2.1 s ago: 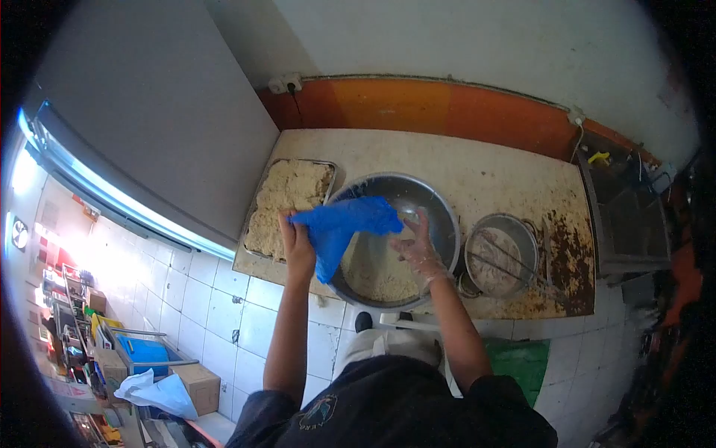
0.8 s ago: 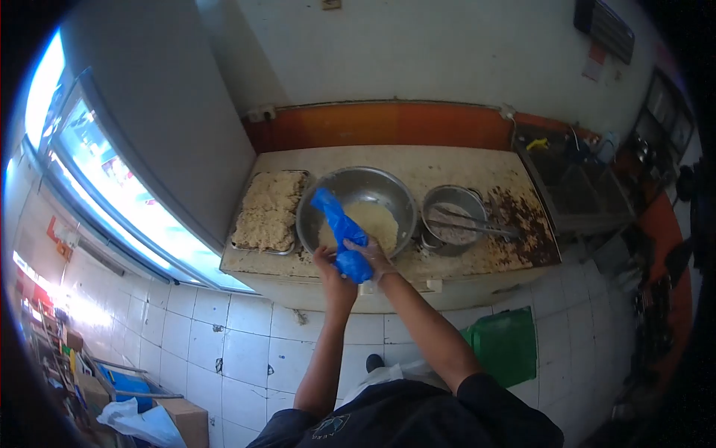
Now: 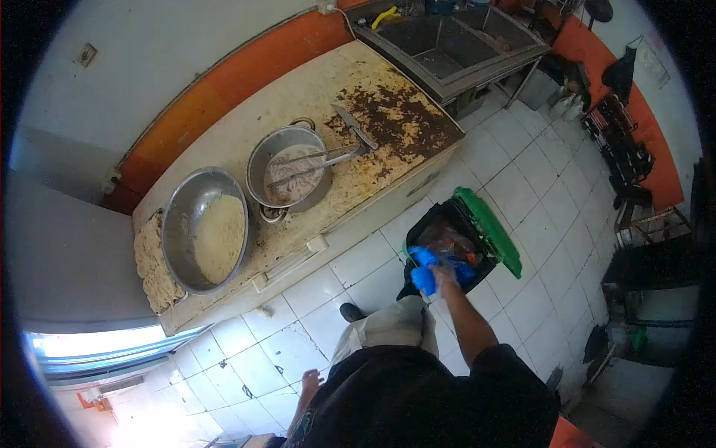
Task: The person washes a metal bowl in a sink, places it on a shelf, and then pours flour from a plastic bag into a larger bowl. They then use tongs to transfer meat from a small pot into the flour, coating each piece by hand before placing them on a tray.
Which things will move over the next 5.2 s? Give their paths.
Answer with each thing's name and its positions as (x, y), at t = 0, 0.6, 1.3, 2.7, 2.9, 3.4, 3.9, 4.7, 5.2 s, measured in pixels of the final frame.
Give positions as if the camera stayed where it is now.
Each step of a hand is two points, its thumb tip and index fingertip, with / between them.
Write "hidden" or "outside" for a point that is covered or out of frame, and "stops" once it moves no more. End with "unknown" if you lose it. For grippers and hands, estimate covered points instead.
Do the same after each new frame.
blue plastic bag: (431, 270) (372, 332) hidden hidden hidden hidden hidden hidden hidden
large metal bowl of flour: (206, 230) (206, 230) (200, 237) (201, 229) (199, 231) (196, 235) (193, 237) (199, 238) (201, 237)
metal tongs: (315, 166) (315, 166) (313, 177) (282, 155) (270, 159) (197, 210) (243, 189) (205, 210) (205, 210)
piece of raw meat: hidden hidden hidden (282, 153) (280, 156) (218, 253) stops
left hand: (316, 372)/(316, 371) (186, 304)/(194, 305) (198, 290)/(194, 285) (195, 284)/(191, 281) (193, 284)/(191, 282) (185, 287)/(189, 284) (169, 279)/(177, 279) (175, 281)/(183, 283) (176, 281)/(183, 283)
right hand: (425, 270)/(427, 264) (288, 168)/(285, 135) (315, 176)/(317, 165) (302, 163)/(309, 166) (288, 169)/(298, 172) (219, 220)/(228, 210) (261, 193)/(261, 185) (203, 235)/(211, 230) (203, 263)/(194, 247)

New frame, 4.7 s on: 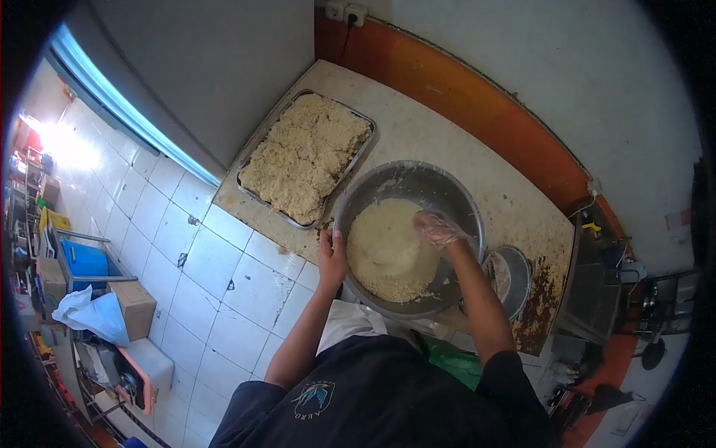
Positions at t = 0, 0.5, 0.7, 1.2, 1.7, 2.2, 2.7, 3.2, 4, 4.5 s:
metal tongs: (493, 286) (493, 286) (493, 286) (493, 286) (493, 286) (493, 286) (493, 286) (493, 286) (493, 286) (504, 297)
piece of raw meat: (393, 255) (395, 255) (396, 255) (391, 254) (395, 248) (400, 240) (424, 234) (325, 106) hidden hidden
left hand: (336, 232)/(337, 239) (336, 232)/(336, 238) (338, 232)/(337, 238) (337, 230)/(337, 235) (338, 229)/(337, 235) (339, 230)/(337, 236) (328, 228)/(333, 232) (267, 286)/(267, 287) (283, 318)/(284, 320) (340, 235)/(340, 232)
right hand: (407, 234)/(410, 232) (376, 251)/(382, 224) (381, 264)/(385, 237) (420, 265)/(418, 247) (378, 252)/(392, 224) (404, 245)/(408, 234) (429, 233)/(436, 219) (344, 99)/(345, 93) (394, 199)/(393, 189) (502, 319)/(515, 311)

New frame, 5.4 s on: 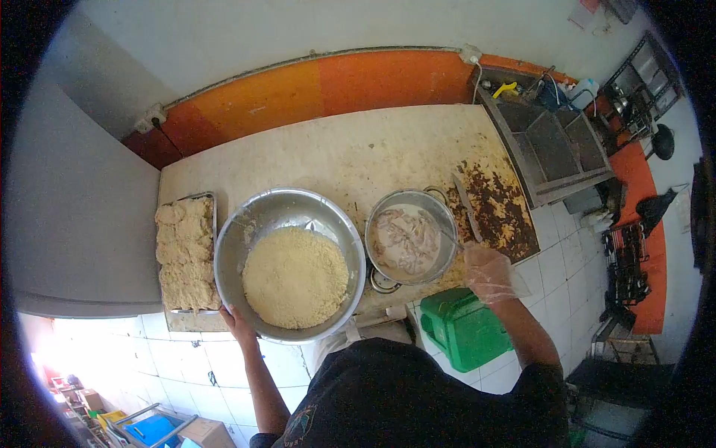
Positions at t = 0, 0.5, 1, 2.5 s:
metal tongs: (447, 237) (447, 240) (434, 261) (382, 245)
right hand: (467, 266)/(469, 259) (464, 263)/(469, 261) (451, 281)/(458, 273) (372, 276)/(370, 260)

